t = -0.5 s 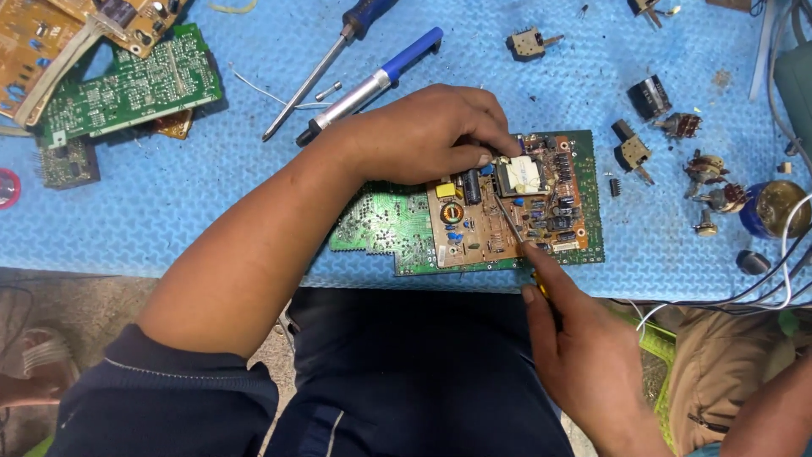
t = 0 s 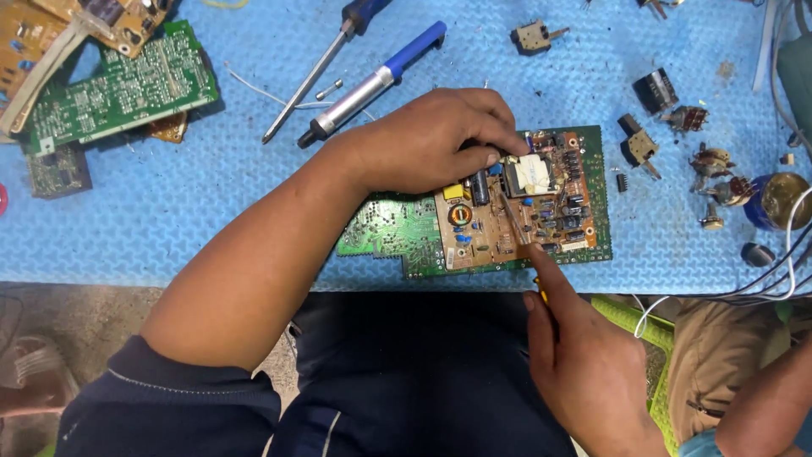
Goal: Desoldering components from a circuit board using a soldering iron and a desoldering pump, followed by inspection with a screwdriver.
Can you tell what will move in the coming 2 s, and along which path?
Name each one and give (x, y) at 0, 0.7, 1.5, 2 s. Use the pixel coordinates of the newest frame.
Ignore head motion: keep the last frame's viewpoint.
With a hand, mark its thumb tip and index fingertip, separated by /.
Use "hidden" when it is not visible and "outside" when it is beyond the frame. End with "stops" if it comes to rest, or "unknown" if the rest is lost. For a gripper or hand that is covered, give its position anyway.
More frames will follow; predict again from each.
left hand: (497, 157)/(526, 157) (497, 153)/(527, 154) (499, 183)/(526, 154) (497, 181)/(527, 152)
right hand: (533, 306)/(534, 248) (530, 309)/(535, 254) (514, 293)/(528, 251) (510, 295)/(529, 243)

